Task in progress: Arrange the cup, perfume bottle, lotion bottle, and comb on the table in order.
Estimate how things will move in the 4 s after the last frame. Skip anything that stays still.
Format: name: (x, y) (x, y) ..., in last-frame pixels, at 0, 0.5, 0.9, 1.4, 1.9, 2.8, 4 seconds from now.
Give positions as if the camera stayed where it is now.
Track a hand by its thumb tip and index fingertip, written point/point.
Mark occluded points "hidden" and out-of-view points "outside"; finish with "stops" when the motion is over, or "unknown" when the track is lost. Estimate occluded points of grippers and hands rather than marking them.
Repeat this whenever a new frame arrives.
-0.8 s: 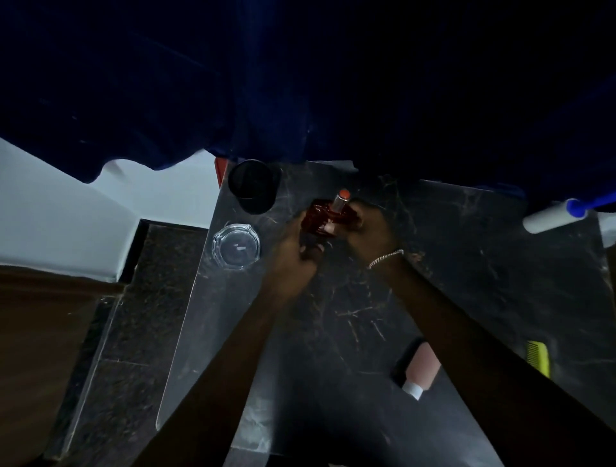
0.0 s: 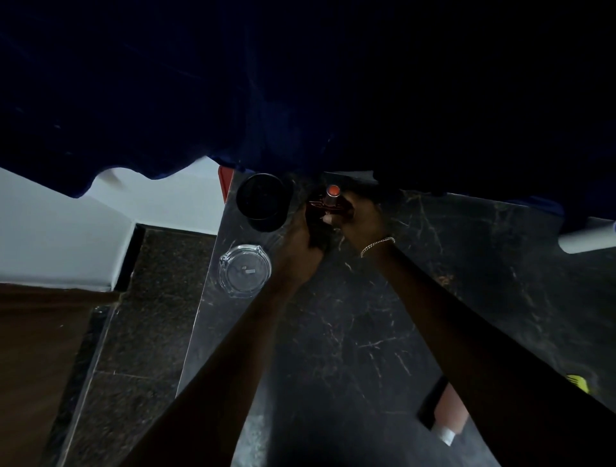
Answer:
pink lotion bottle: (450, 413) (450, 413) (450, 413) (459, 414) (452, 405) (391, 370) (318, 258)
left hand: (324, 240)/(315, 195) (327, 245)/(311, 211) (369, 328)/(336, 283) (449, 427)/(427, 385) (454, 423)/(448, 399) (390, 385)/(380, 360) (315, 284)/(312, 256)
right hand: (325, 220)/(328, 201) (336, 234)/(353, 191) (397, 307)/(419, 259) (482, 430)/(489, 398) (461, 429)/(466, 410) (393, 393)/(405, 376) (329, 266)/(331, 250)

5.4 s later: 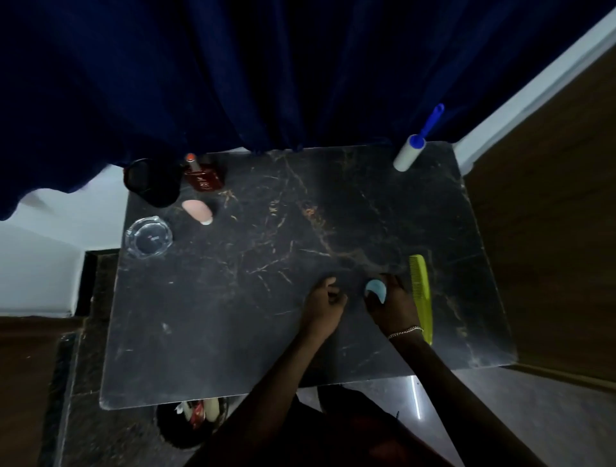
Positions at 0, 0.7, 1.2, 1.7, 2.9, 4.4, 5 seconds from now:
light blue lotion bottle: (376, 293) (366, 292) (279, 259) (201, 237) (191, 240) stops
yellow-green comb: (422, 298) (422, 298) (422, 298) (422, 298) (422, 298) (419, 299) (325, 266)
left hand: (343, 294)/(333, 277) (363, 295)/(363, 293) (277, 265)/(270, 261) (195, 241)/(192, 236) (209, 288)/(194, 266) (416, 305)/(407, 292) (316, 277)/(317, 272)
right hand: (369, 295)/(379, 275) (369, 299)/(375, 292) (280, 268)/(287, 258) (201, 245)/(209, 240) (244, 279)/(248, 255) (423, 316)/(424, 309) (327, 282)/(328, 275)

